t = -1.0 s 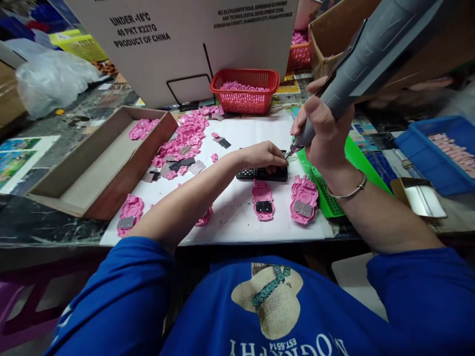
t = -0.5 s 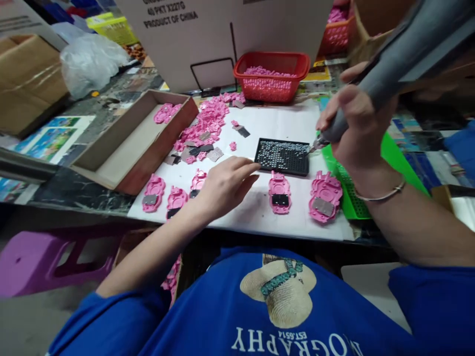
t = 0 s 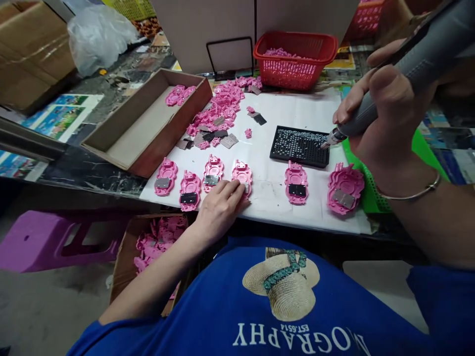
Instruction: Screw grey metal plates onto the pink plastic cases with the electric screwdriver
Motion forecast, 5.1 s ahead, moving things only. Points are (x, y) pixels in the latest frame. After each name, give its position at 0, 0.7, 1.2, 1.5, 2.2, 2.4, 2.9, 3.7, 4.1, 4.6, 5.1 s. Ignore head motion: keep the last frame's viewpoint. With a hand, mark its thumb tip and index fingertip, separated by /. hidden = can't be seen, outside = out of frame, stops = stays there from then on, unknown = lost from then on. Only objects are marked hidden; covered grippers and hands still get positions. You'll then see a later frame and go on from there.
grey electric screwdriver: (412, 67) (408, 46) (393, 54) (387, 59) (389, 71) (377, 89) (360, 98) (394, 55) (391, 65) (406, 57) (401, 78)
pink case with light grey plate: (242, 180) (293, 183) stops
left hand: (249, 197)/(247, 188) (297, 208)/(299, 195) (303, 209)/(302, 195) stops
right hand: (382, 76)/(376, 63) (353, 71)/(356, 66) (337, 82)/(341, 78) (331, 90)/(339, 86) (345, 81)/(345, 73) (328, 112)/(329, 102) (315, 119)/(318, 108) (341, 83)/(346, 77) (336, 93)/(339, 86) (331, 100)/(340, 91) (348, 99)/(350, 88)

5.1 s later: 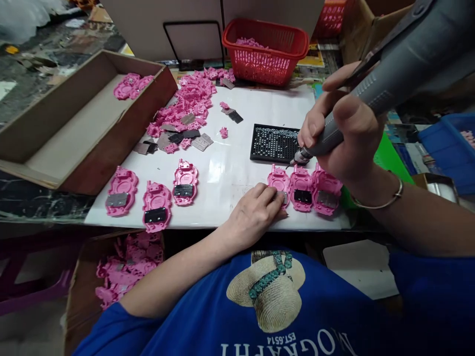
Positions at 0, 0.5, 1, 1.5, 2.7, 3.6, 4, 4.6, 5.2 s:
grey electric screwdriver: (390, 74) (364, 98) (358, 106) (377, 86) (420, 115) hidden hidden (388, 95) (364, 109)
left hand: (288, 211)/(283, 198) (288, 211)/(284, 198) (287, 211)/(284, 198) (287, 210)/(283, 199) (282, 196)/(282, 195) (283, 198)/(275, 196) (283, 196)/(276, 194) (288, 213)/(283, 192) (288, 213)/(284, 191)
right hand: (333, 98)/(332, 85) (313, 121)/(314, 105) (303, 135)/(308, 126) (305, 128)/(308, 113) unknown

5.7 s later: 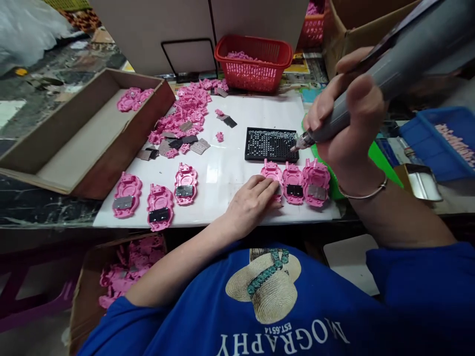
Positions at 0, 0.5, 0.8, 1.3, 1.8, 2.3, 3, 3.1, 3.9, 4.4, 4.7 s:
grey electric screwdriver: (386, 74) (366, 69) (333, 75) (340, 51) (331, 64) (329, 71) (313, 85) (305, 94) (299, 90) (326, 55) (317, 61)
pink case with light grey plate: (272, 181) (286, 183) stops
pink case with shiny dark plate: (186, 184) (186, 184) (183, 183) (250, 178) (252, 177) (256, 178) (260, 179) stops
left hand: (286, 205)/(283, 184) (231, 198)/(229, 181) (195, 200)/(201, 189) (260, 202)/(265, 189) (264, 202)/(264, 186) (268, 202)/(268, 187) (273, 202)/(271, 188) stops
right hand: (358, 75)/(341, 73) (336, 79)/(333, 70) (314, 74)/(313, 62) (292, 95)/(295, 88) (288, 96)/(293, 92) (289, 98)/(292, 94) (279, 100)/(284, 90) (268, 113)/(273, 99) (254, 131)/(262, 127) (287, 74)/(296, 72) (281, 83)/(289, 80)

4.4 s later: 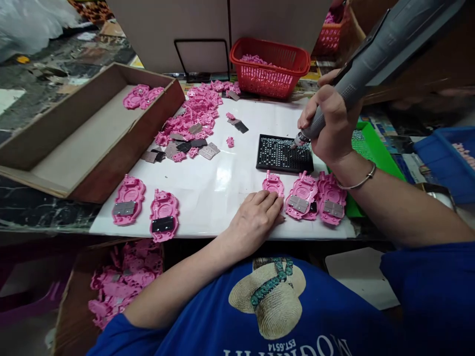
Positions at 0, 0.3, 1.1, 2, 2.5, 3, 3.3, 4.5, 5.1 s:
grey electric screwdriver: (365, 67) (354, 73) (361, 92) (351, 97) (420, 86) (348, 110) (370, 79) (369, 69) (305, 104)
pink case with shiny dark plate: (272, 191) (273, 191) (273, 191) (274, 190) (295, 190) (282, 194) stops
pink case with black plate: (164, 216) (164, 216) (164, 216) (164, 216) (164, 216) (164, 213) (219, 202) (261, 194) (262, 194)
left hand: (284, 216)/(283, 201) (284, 216)/(283, 199) (284, 216)/(283, 201) (284, 216)/(282, 201) (304, 220)/(305, 201) (174, 234)/(173, 214) (228, 223)/(227, 206) (271, 218)/(268, 201) (272, 219)/(269, 201)
right hand: (320, 86)/(323, 83) (311, 94)/(315, 90) (318, 107)/(316, 99) (298, 131)/(297, 122) (387, 89)/(373, 81) (353, 87)/(345, 70) (324, 97)/(327, 89) (331, 79)/(331, 79) (262, 128)/(267, 116)

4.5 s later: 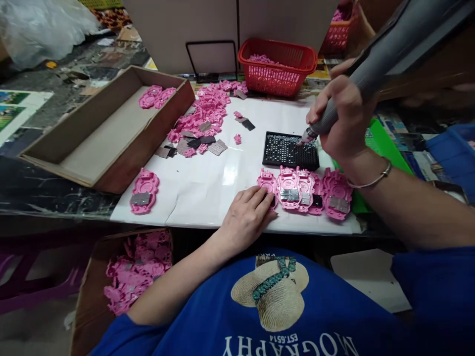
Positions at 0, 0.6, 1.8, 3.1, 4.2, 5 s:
grey electric screwdriver: (375, 64) (311, 98) (375, 62) (374, 64) (323, 108) (373, 73)
right hand: (337, 74)/(337, 75) (271, 120)/(275, 110) (326, 85)/(330, 85) (323, 89)/(330, 86) (283, 129)/(287, 116) (321, 91)/(319, 86)

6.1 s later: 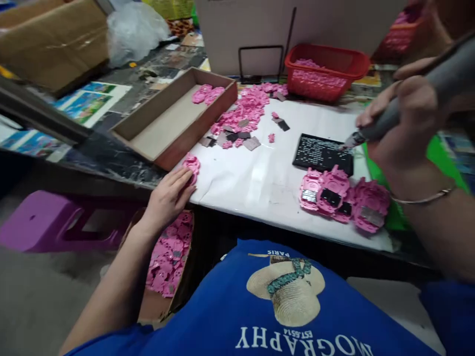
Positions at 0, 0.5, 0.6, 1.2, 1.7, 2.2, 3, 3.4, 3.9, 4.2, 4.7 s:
grey electric screwdriver: (461, 81) (456, 67) (447, 71) (437, 81) (403, 91) (370, 109) (467, 74) (447, 84) (448, 85) (454, 81) (383, 104)
pink case with grey plate: (190, 171) (290, 182) (295, 183) (297, 183) (296, 185) (296, 185) (299, 181) (300, 179) (299, 180) (298, 181) (297, 184)
left hand: (197, 188)/(199, 173) (293, 209)/(294, 195) (299, 209)/(300, 194) (303, 211)/(303, 197) stops

